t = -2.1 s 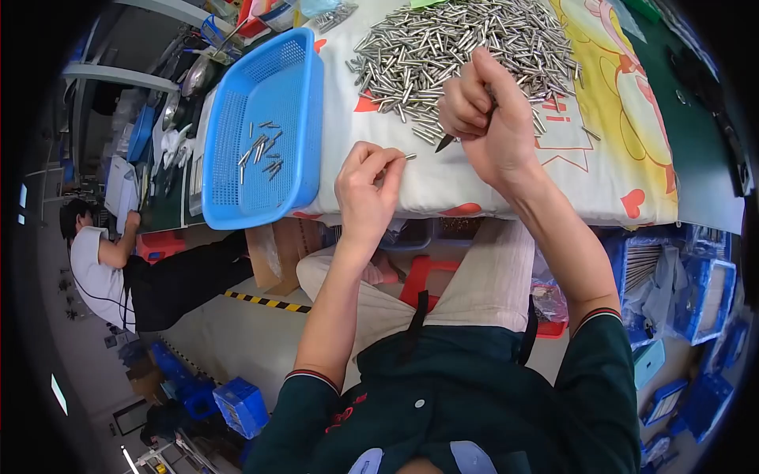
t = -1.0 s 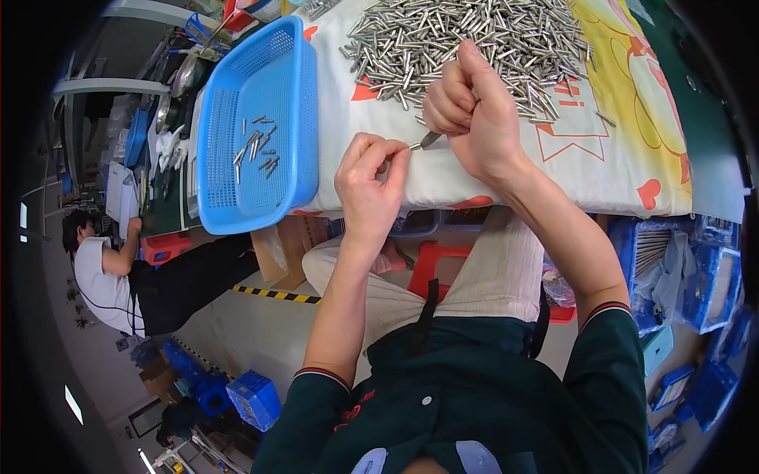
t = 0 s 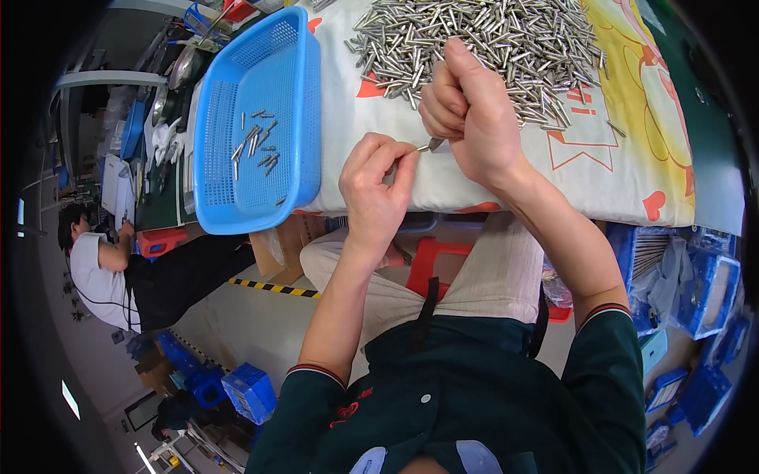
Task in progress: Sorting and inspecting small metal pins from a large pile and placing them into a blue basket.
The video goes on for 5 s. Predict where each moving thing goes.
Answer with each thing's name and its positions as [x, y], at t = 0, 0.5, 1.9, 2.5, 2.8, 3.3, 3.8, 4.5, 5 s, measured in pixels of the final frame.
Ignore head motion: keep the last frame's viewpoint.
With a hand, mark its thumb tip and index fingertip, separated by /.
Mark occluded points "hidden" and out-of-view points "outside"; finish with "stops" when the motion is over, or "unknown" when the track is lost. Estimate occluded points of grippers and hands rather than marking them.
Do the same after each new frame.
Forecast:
small knife with wrapped handle: [440, 140] [434, 144] hidden [644, 71] stops
single metal pin: [420, 149] [419, 149] [385, 140] [314, 147] hidden hidden hidden hidden hidden
left hand: [409, 156]/[407, 154] [408, 157]/[407, 156] [372, 145]/[390, 127] [309, 154]/[324, 135] [261, 131]/[253, 112] [441, 141]/[428, 121] [408, 139]/[403, 135] [399, 115]/[398, 111] [400, 113]/[394, 110]
right hand: [451, 41]/[462, 109] [413, 58]/[438, 118] [614, 38]/[619, 40] [539, 13]/[536, 3] [476, 82]/[474, 75] [465, 126]/[463, 114] [448, 119]/[451, 117] [446, 109]/[450, 103] [441, 101]/[445, 97]

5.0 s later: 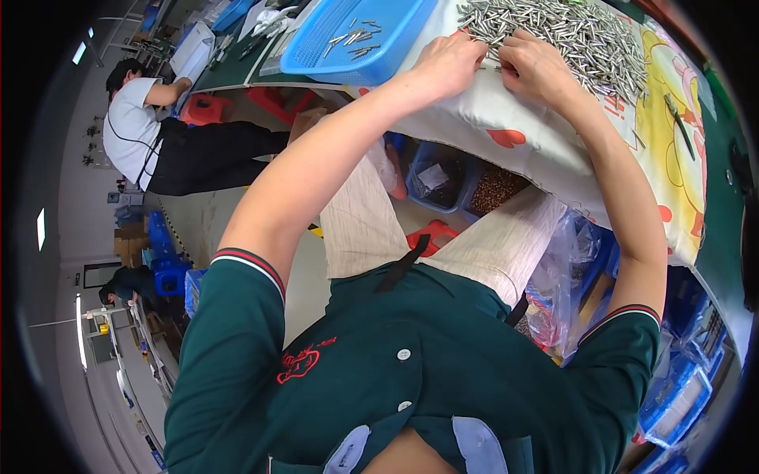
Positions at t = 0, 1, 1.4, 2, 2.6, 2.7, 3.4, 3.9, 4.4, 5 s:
left hand: [473, 64]/[470, 61] [507, 37]/[506, 36] [520, 32]/[525, 26] stops
right hand: [506, 67]/[510, 66] [533, 41]/[535, 35] [533, 39]/[537, 36] [531, 39]/[533, 30] [529, 38]/[531, 29] [529, 37]/[531, 28] [529, 36]/[530, 31] [527, 39]/[530, 42] stops

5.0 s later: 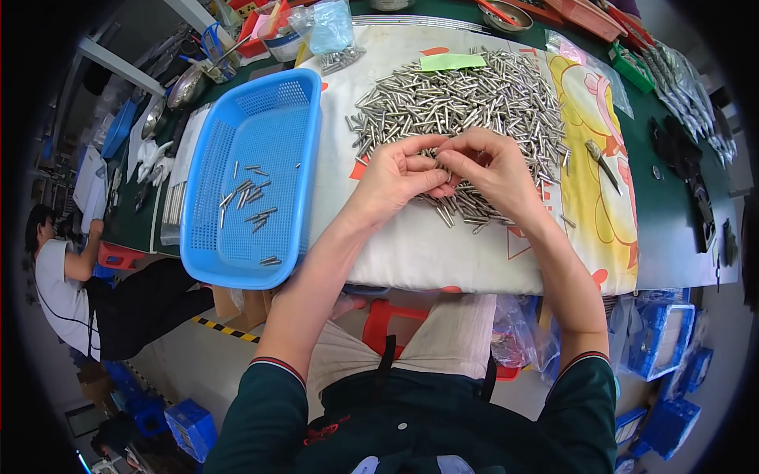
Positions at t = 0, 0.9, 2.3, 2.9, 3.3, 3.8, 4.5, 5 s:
small bunch of metal pins: [441, 164] [447, 180] [420, 140] [426, 151] [428, 149] [411, 178] [316, 177] [253, 172]
left hand: [440, 172]/[444, 146] [449, 187]/[466, 169] [419, 144]/[431, 135] [426, 154]/[434, 146] [425, 154]/[436, 148] [404, 175]/[421, 175] [324, 198]/[340, 180] [252, 179]/[247, 163]
right hand: [442, 158]/[444, 157] [441, 159]/[439, 167] [452, 151]/[444, 146] [445, 166]/[428, 147] [452, 160]/[439, 145] [467, 138]/[458, 132] [465, 137]/[457, 131] [435, 182]/[435, 179]

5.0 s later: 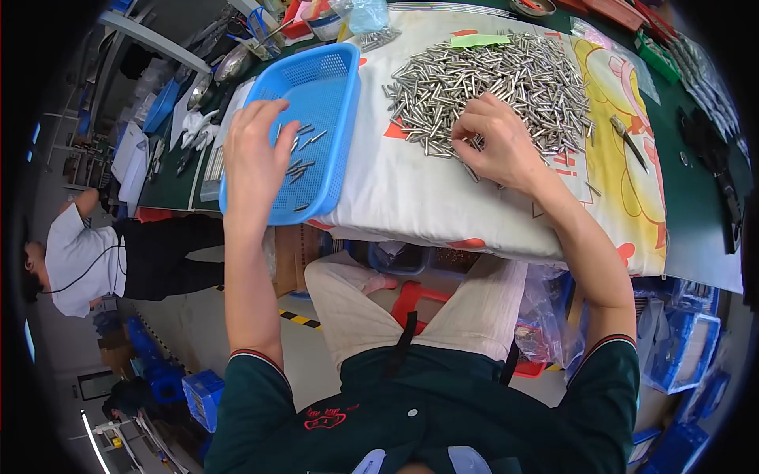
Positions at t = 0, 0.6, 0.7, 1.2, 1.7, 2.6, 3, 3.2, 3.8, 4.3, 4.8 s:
small bunch of metal pins: hidden hidden hidden [405, 158] [406, 148] [476, 94] [473, 95] [472, 95] stops
left hand: [287, 128]/[284, 114] [417, 145]/[412, 138] [412, 151]/[408, 144] [393, 167]/[391, 163] [394, 163]/[394, 161] [466, 95]/[470, 87] [461, 96]/[465, 88] stops
right hand: [458, 140]/[458, 137] [445, 162]/[449, 158] [448, 153]/[450, 149] [435, 158]/[437, 155] [437, 168]/[439, 166] [478, 102]/[481, 95] [474, 105]/[475, 96] [474, 106]/[474, 96] [470, 101]/[468, 97] stops

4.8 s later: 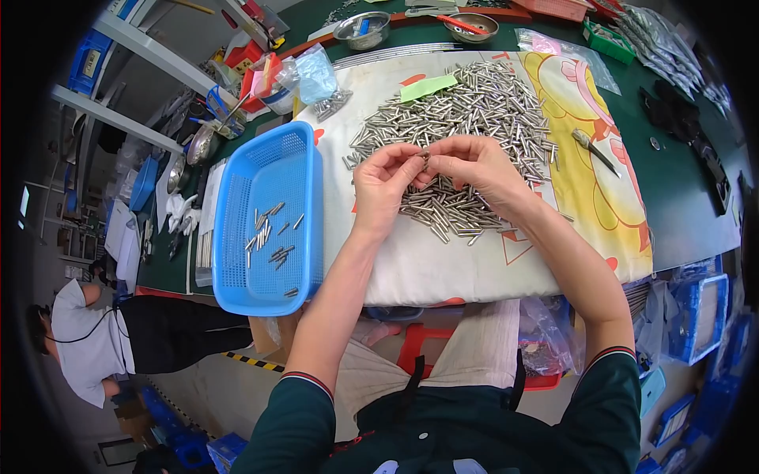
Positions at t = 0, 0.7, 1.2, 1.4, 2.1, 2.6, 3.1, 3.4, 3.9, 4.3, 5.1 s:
small bunch of metal pins: [425, 156] [430, 158] [428, 165] [429, 164] [429, 164] [428, 165] [430, 173] [450, 162] [445, 195] [440, 189] [418, 161]
left hand: [416, 161]/[418, 152] [422, 164]/[424, 158] [432, 173]/[440, 175] [429, 170]/[440, 177] [431, 171]/[440, 176] [427, 170]/[440, 178] [437, 181]/[445, 188] [430, 176]/[433, 160] [441, 205]/[453, 176] [443, 195]/[451, 180] [417, 166]/[424, 154]
right hand: [432, 163]/[426, 164] [434, 161]/[431, 166] [432, 163]/[430, 163] [435, 163]/[430, 161] [436, 165]/[429, 161] [434, 165]/[432, 162] [431, 170]/[432, 166] [445, 140]/[446, 156] [428, 168]/[425, 178] [425, 167]/[419, 179] [433, 167]/[425, 159]

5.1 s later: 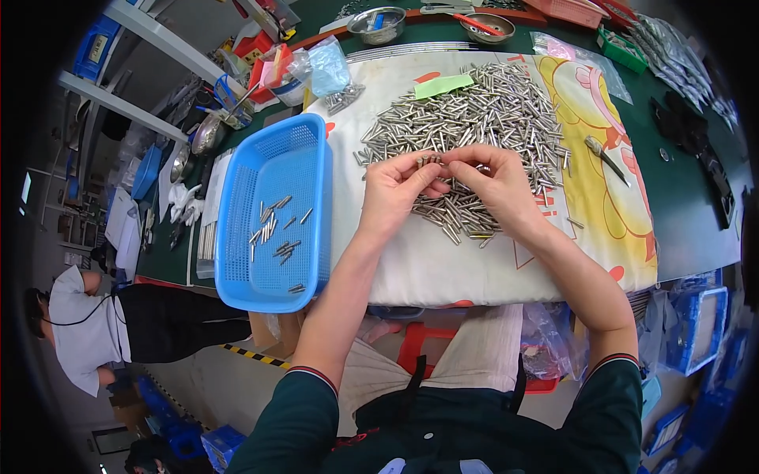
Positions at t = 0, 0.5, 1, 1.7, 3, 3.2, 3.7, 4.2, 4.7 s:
small bunch of metal pins: [432, 161] [430, 163] [437, 171] [265, 212] [267, 219] stops
left hand: [432, 166]/[439, 154] [429, 166]/[440, 165] [425, 162]/[447, 170] [254, 211]/[248, 202] [399, 209]/[395, 203] [406, 208]/[404, 203] [389, 205]/[385, 204] [416, 217]/[410, 205] [419, 207]/[408, 203]
right hand: [448, 168]/[439, 160] [453, 166]/[441, 161] [471, 139]/[462, 133] [444, 189]/[444, 187] [444, 184]/[448, 178] [436, 200]/[438, 195] [441, 200]/[437, 196] [434, 236]/[426, 232] [431, 230]/[416, 226]

